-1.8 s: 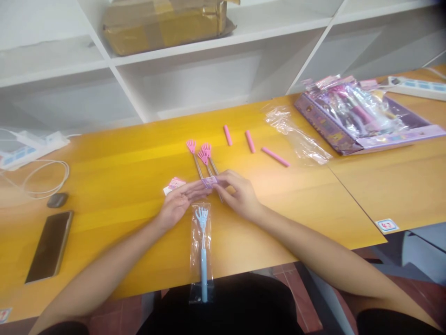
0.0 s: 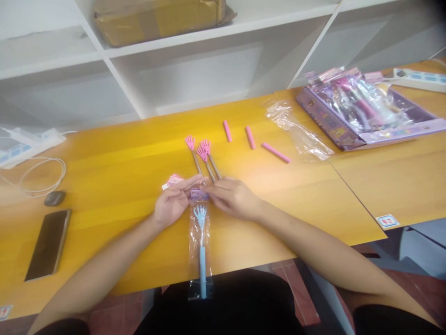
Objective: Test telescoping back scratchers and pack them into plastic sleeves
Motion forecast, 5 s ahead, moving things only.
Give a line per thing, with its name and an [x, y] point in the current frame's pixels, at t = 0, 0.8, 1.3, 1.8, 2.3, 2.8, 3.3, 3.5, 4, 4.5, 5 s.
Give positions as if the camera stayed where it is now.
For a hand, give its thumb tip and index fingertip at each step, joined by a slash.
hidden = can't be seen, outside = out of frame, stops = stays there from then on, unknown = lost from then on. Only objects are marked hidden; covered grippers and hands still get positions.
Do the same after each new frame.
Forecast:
blue back scratcher in clear plastic sleeve: [202, 245] [200, 244] [205, 244] [208, 245] [205, 245] [192, 240] [194, 242] stops
pink and purple label card: [199, 195] [199, 193] [206, 194] [211, 195] [207, 195] [204, 191] [208, 192] stops
left hand: [182, 190]/[201, 177] [181, 189]/[200, 176] [192, 197]/[203, 178] [207, 200]/[212, 202] [205, 198]/[211, 201] [199, 195]/[205, 200] [202, 198]/[208, 201] [203, 198]/[208, 200] [205, 201]/[210, 204] [205, 201]/[210, 205] [200, 198]/[203, 204]
right hand: [212, 194]/[200, 191] [211, 192]/[205, 187] [212, 184]/[209, 172] [215, 181]/[211, 185] [212, 189]/[212, 194] [211, 200]/[205, 193] [208, 192]/[209, 194] [207, 193]/[210, 194] [208, 189]/[220, 198] [202, 197]/[217, 201] [202, 196]/[211, 191]

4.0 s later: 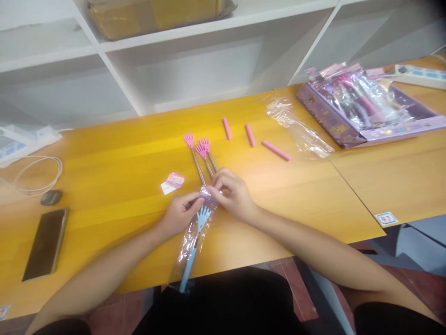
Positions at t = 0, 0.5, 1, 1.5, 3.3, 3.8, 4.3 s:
blue back scratcher in clear plastic sleeve: [195, 242] [195, 243] [197, 242] [197, 246] [198, 238] [218, 195] hidden
pink and purple label card: [208, 193] [208, 192] [207, 191] [204, 193] [190, 181] [205, 155] hidden
left hand: [204, 199]/[209, 203] [205, 200]/[209, 203] [199, 197]/[203, 202] [199, 195]/[198, 201] [189, 185]/[190, 185] [181, 180]/[189, 180] [189, 190]/[199, 190]
right hand: [207, 188]/[219, 196] [201, 196]/[217, 199] [201, 195]/[210, 190] [199, 198]/[202, 196] [201, 215]/[208, 217] [231, 212]/[231, 205] unknown

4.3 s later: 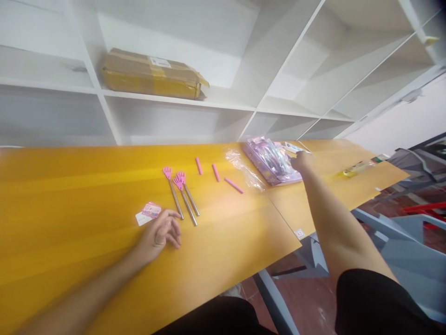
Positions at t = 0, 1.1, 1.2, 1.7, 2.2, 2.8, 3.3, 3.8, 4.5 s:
pink telescoping back scratcher: [190, 195] [190, 195] [190, 195] [200, 183] [230, 175] [206, 183] [216, 187] [214, 195] [214, 201]
pink tube handle grip: [234, 185] [234, 185] [234, 185] [234, 185] [234, 185] [202, 205] [177, 225] [176, 219] [175, 217]
left hand: [173, 218]/[179, 219] [178, 238]/[175, 239] [179, 237]/[175, 239] [179, 234]/[175, 238] [180, 236]/[176, 238] [183, 234]/[186, 220] [176, 220]/[180, 235] [176, 220]/[174, 225] [176, 219]/[179, 215]

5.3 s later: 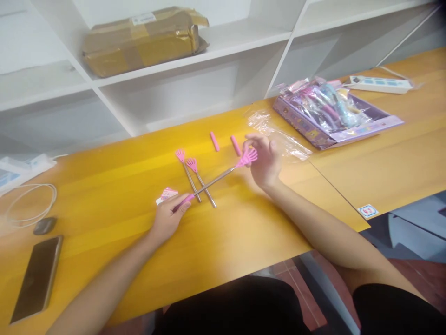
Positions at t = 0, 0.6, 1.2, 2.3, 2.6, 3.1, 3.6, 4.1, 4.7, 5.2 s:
pink telescoping back scratcher: [222, 176] [222, 185] [218, 188] [215, 193] [212, 197] [208, 200] [206, 203] [191, 184] [172, 159] [158, 146]
pink tube handle grip: [183, 204] [183, 206] [179, 208] [180, 211] [181, 212] [181, 214] [182, 214] [160, 200] [122, 189] [27, 163]
left hand: [188, 201]/[192, 195] [190, 205]/[195, 199] [189, 206]/[194, 202] [190, 209]/[195, 205] [191, 211]/[196, 206] [192, 212]/[197, 207] [194, 212]/[198, 209] [177, 196]/[181, 199] [150, 176]/[157, 162] [128, 152]/[136, 151]
right hand: [269, 140]/[242, 143] [248, 153]/[233, 159] [239, 157]/[229, 168] [229, 169]/[223, 182] [223, 174]/[218, 188] [215, 178]/[210, 193] [211, 182]/[206, 197] [209, 181]/[204, 164] [190, 152]/[181, 159] [201, 132]/[183, 143]

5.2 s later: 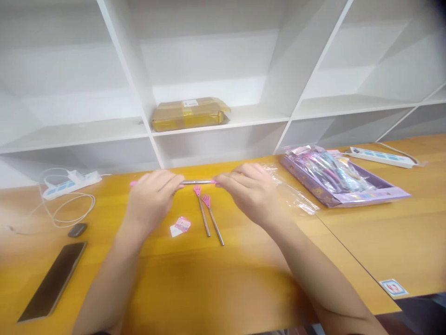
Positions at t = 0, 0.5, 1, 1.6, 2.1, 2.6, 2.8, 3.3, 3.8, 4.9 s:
pink telescoping back scratcher: [197, 182] [211, 160] [213, 151] [207, 149] [209, 153] [207, 153] [208, 155] [200, 187] stops
pink tube handle grip: [157, 184] hidden hidden [92, 161] [89, 169] [89, 169] [90, 170] [165, 189] [171, 188] [167, 186]
left hand: [178, 183]/[181, 183] [127, 171]/[125, 171] [127, 163]/[124, 162] [118, 162]/[116, 159] [122, 165]/[120, 164] [124, 165]/[122, 164] [129, 165]/[127, 164] [193, 187]/[197, 187] [198, 189]/[199, 188] [201, 191]/[199, 190]
right hand: [226, 180]/[213, 184] [302, 155]/[298, 155] [309, 147]/[300, 146] [305, 144]/[294, 143] [308, 144]/[296, 147] [306, 149]/[291, 150] [304, 151]/[288, 152] [219, 191]/[207, 189] [214, 186]/[213, 189] [213, 191]/[210, 194]

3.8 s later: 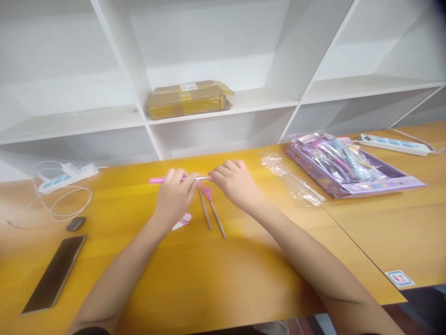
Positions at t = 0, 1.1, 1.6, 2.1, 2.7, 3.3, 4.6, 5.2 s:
pink telescoping back scratcher: [201, 178] [200, 180] [193, 172] [188, 153] [203, 143] [205, 142] [210, 144] [209, 149]
pink tube handle grip: [167, 180] [163, 178] [149, 169] [83, 163] [72, 160] [85, 158] [77, 160] [113, 162]
left hand: [197, 181]/[198, 179] [201, 183]/[198, 182] [186, 173]/[185, 174] [122, 158]/[119, 160] [112, 153]/[112, 157] [118, 154]/[116, 153] [112, 155]/[114, 157] [143, 158]/[148, 158]
right hand: [214, 177]/[213, 180] [214, 182]/[210, 186] [216, 173]/[210, 177] [265, 143]/[256, 147] [301, 133]/[296, 134] [307, 134]/[300, 135] [309, 138]/[311, 141] [275, 143]/[276, 146]

